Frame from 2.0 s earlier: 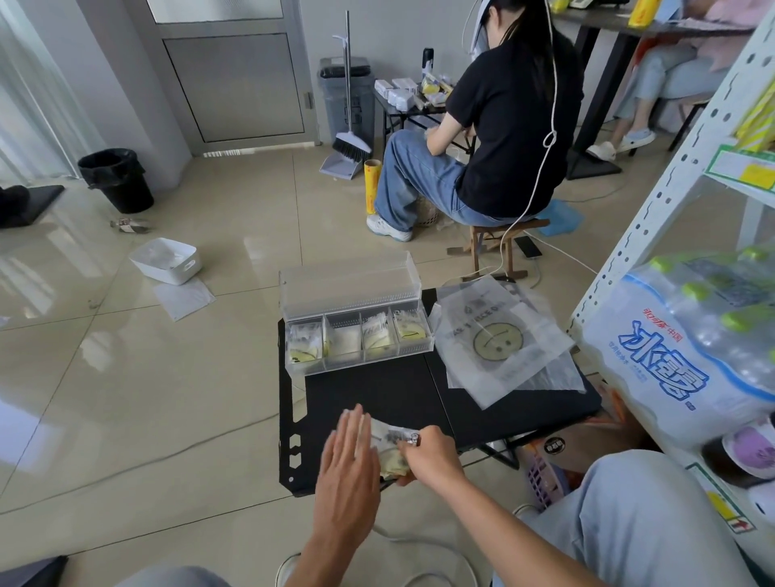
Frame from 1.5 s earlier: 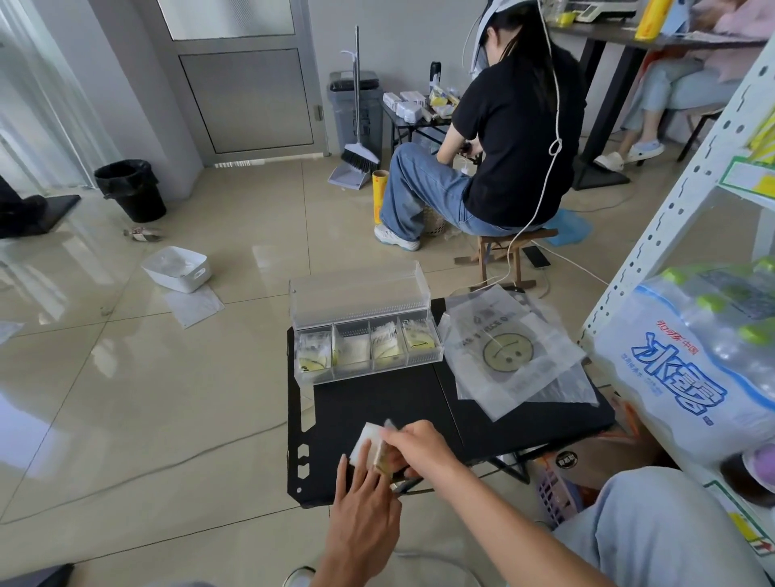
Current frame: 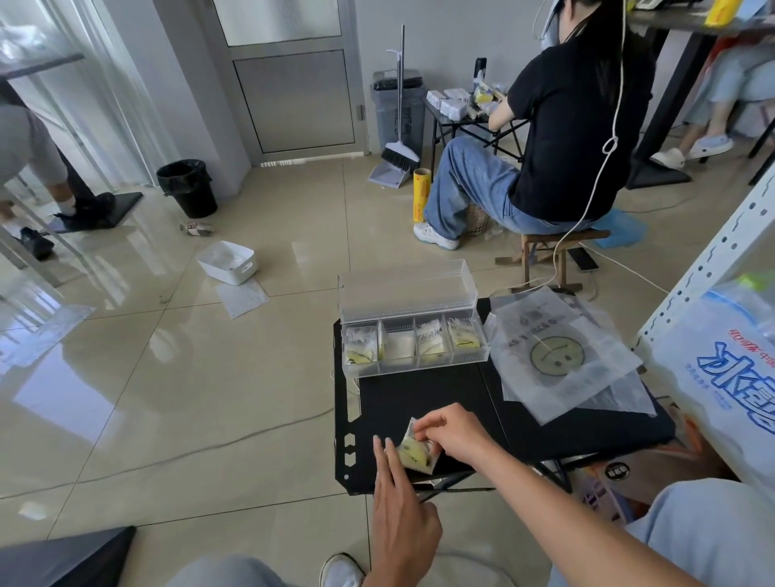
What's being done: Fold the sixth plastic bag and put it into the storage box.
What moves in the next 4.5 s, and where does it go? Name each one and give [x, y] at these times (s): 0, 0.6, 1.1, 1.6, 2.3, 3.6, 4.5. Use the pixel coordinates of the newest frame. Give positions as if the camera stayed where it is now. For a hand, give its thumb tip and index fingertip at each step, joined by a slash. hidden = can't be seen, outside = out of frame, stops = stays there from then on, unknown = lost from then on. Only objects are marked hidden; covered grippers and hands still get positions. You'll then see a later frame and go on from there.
small folded smiley plastic bag: [418, 449] [426, 453] [426, 417] [426, 328] [388, 326] [386, 334] [388, 323]
left hand: [421, 511]/[393, 439] [425, 558]/[410, 473] [427, 397]/[420, 422] [397, 335]/[381, 335] [407, 368]/[396, 352] [417, 377]/[411, 354] [413, 370]/[398, 332]
right hand: [431, 431]/[411, 434] [425, 444]/[441, 438] [422, 415]/[436, 402] [433, 327]/[434, 337] [393, 338]/[411, 336] [397, 336]/[388, 339] [408, 332]/[398, 343]

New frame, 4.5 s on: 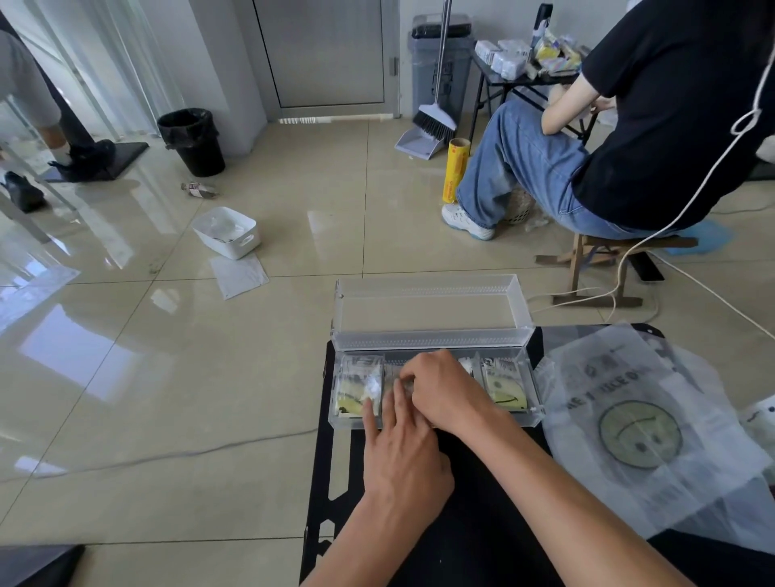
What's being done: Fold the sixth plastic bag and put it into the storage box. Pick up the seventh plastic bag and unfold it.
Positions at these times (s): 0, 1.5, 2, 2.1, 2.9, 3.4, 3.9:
small folded smiley plastic bag: [397, 378] [429, 430] stops
translucent smiley thank-you plastic bag: [639, 432] [634, 508] outside outside [498, 502] [490, 548] [492, 573]
left hand: [429, 442]/[412, 378] [517, 439]/[553, 458] [520, 498]/outside [510, 489]/outside outside/[475, 565] [375, 542]/[402, 527] [404, 567]/[422, 555]
right hand: [426, 378]/[410, 390] outside outside outside [646, 518]/[596, 513] [633, 542]/[611, 527] [569, 546]/[563, 551]

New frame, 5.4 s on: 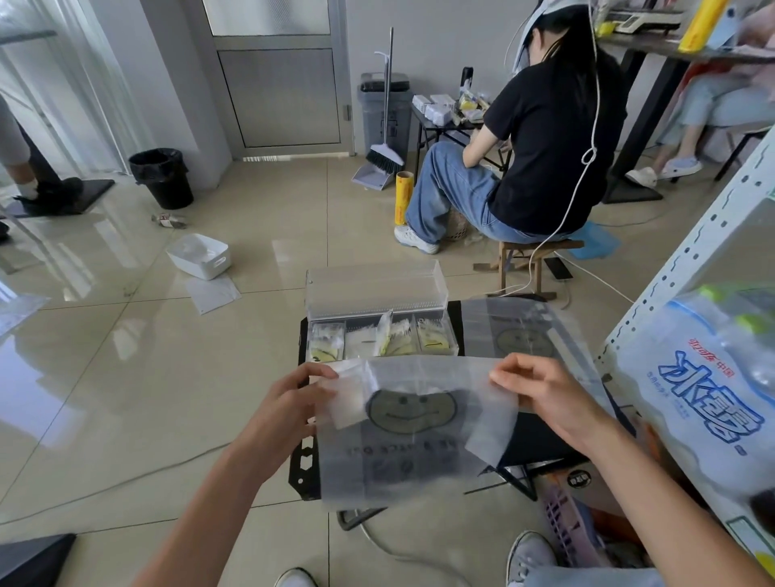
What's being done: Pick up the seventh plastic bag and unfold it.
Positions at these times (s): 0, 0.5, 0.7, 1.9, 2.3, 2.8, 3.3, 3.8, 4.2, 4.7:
translucent smiley thank-you plastic bag: [412, 420] [416, 396] [417, 401] [406, 408] [401, 406] [399, 394] [406, 385] [405, 384] [409, 387] [403, 375]
left hand: [336, 392]/[335, 386] [336, 381]/[349, 379] [337, 382]/[349, 379] [315, 390]/[331, 388] [334, 383]/[331, 357] [324, 362]/[325, 374] [323, 359]/[337, 369] [331, 387]/[345, 379] [333, 399]/[347, 380] [322, 373]/[338, 374]
right hand: [491, 375]/[493, 383] [493, 372]/[489, 352] [493, 367]/[487, 349] [503, 357]/[476, 356] [483, 368]/[465, 363] [476, 363]/[468, 368] [482, 352]/[468, 360] [477, 382]/[466, 363] [489, 377]/[471, 364] [493, 364]/[475, 354]

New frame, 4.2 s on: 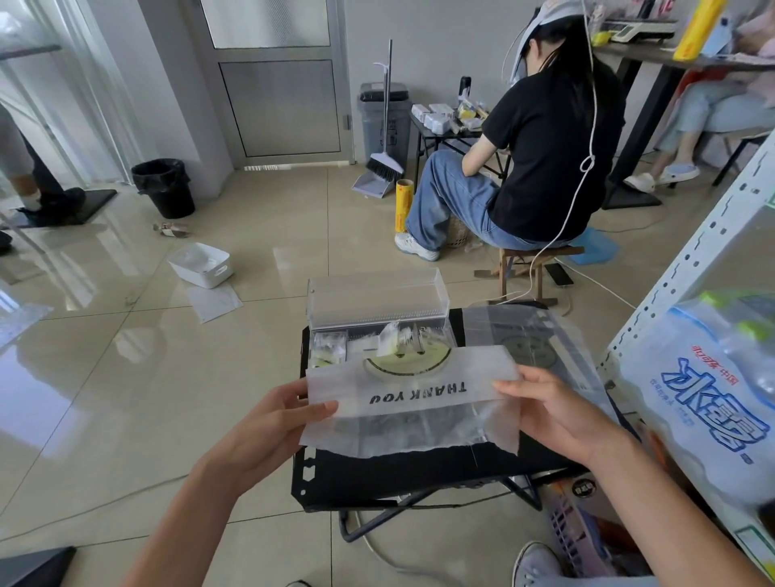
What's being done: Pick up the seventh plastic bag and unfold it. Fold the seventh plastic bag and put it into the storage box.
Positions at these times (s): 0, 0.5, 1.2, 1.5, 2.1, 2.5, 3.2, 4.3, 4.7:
translucent smiley thank-you plastic bag: [412, 397] [405, 385] [406, 399] [405, 417] [409, 449] [409, 449] [393, 458] [402, 450] [362, 451]
left hand: [336, 410]/[350, 390] [325, 384]/[341, 384] [300, 373]/[331, 387] [332, 414]/[329, 396] [397, 455]/[397, 419] [398, 480]/[388, 440] [347, 443]/[315, 409] [417, 477]/[396, 431] [422, 487]/[399, 481]
right hand: [492, 387]/[474, 374] [496, 374]/[477, 364] [505, 372]/[493, 381] [471, 408]/[473, 381] [471, 432]/[472, 418] [386, 452]/[384, 426] [444, 455]/[445, 417] [450, 431]/[456, 423] [353, 413]/[370, 408]

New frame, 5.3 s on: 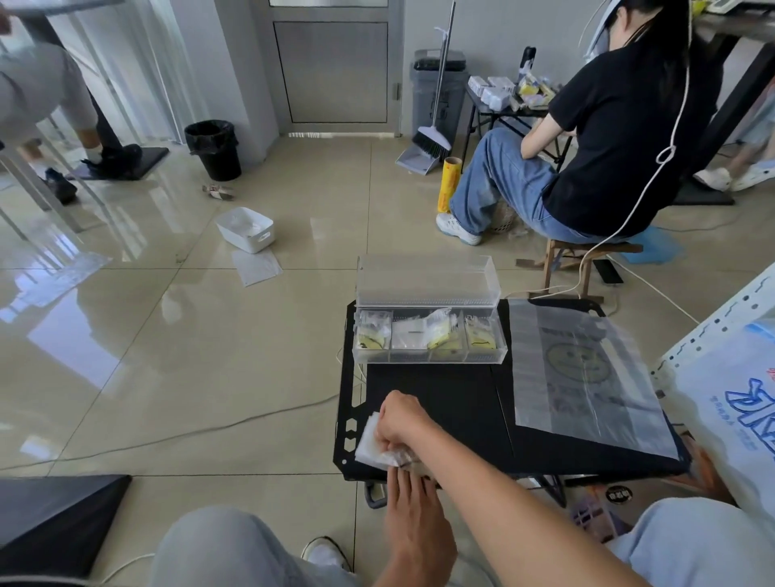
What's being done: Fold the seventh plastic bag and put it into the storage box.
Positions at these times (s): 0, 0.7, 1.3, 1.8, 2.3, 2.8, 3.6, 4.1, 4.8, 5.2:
translucent smiley thank-you plastic bag: [384, 444] [392, 446] [415, 439] [403, 434] [394, 445] [399, 433] [401, 429] [402, 428] [473, 310] [469, 301]
left hand: [444, 530]/[415, 483] [395, 511]/[369, 449] [423, 495]/[413, 431] [422, 502]/[418, 439] outside/[407, 502] [411, 563]/[408, 491] [397, 490]/[382, 417] [390, 499]/[385, 428] [461, 351]/[454, 324] [452, 329]/[428, 304]
right hand: [384, 444]/[387, 423] [401, 421]/[394, 420] [441, 437]/[447, 435] [400, 420]/[408, 424] [396, 432]/[404, 421] [406, 411]/[407, 409] [398, 424]/[411, 429] [400, 428]/[417, 434] [477, 304]/[491, 326] [471, 294]/[484, 315]

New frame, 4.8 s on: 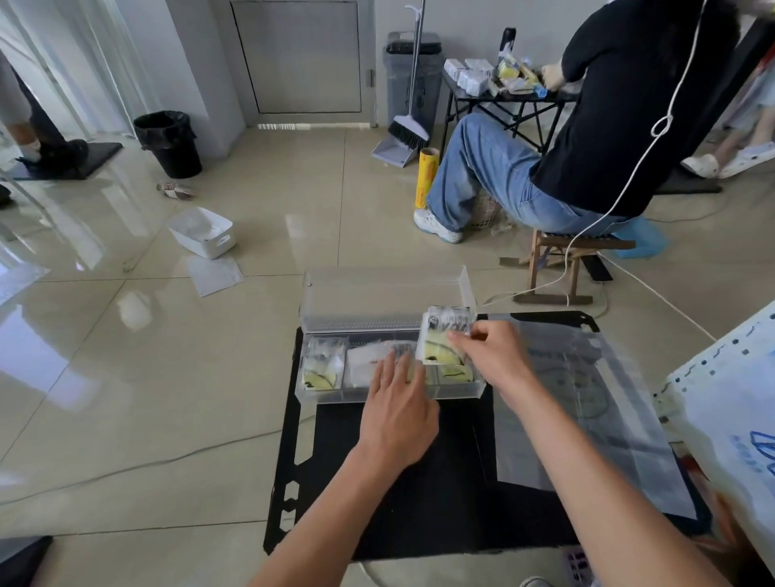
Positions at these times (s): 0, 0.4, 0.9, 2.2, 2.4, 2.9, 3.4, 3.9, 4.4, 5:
small folded smiley plastic bag: [378, 362] [378, 362] hidden [364, 352] [368, 358] [365, 355] [365, 344] [375, 348] [373, 344] [369, 345]
translucent smiley thank-you plastic bag: [443, 338] [438, 324] [405, 358] [405, 358] [404, 359] [410, 360] stops
left hand: [428, 392]/[421, 355] [418, 362]/[388, 331] [367, 384]/[372, 338] [410, 385]/[403, 375] [417, 390]/[402, 376] [417, 394]/[413, 356] [406, 377]/[406, 349] [386, 357]/[368, 350] [378, 356]/[372, 338] [352, 346]/[352, 343]
right hand: [448, 331]/[466, 357] [441, 317]/[457, 343] [408, 354]/[431, 367] [414, 357]/[400, 336] [413, 355]/[400, 343] [419, 340]/[422, 337] [424, 333]/[421, 337] [434, 329]/[430, 336] [418, 330]/[416, 339] [376, 334]/[389, 328]

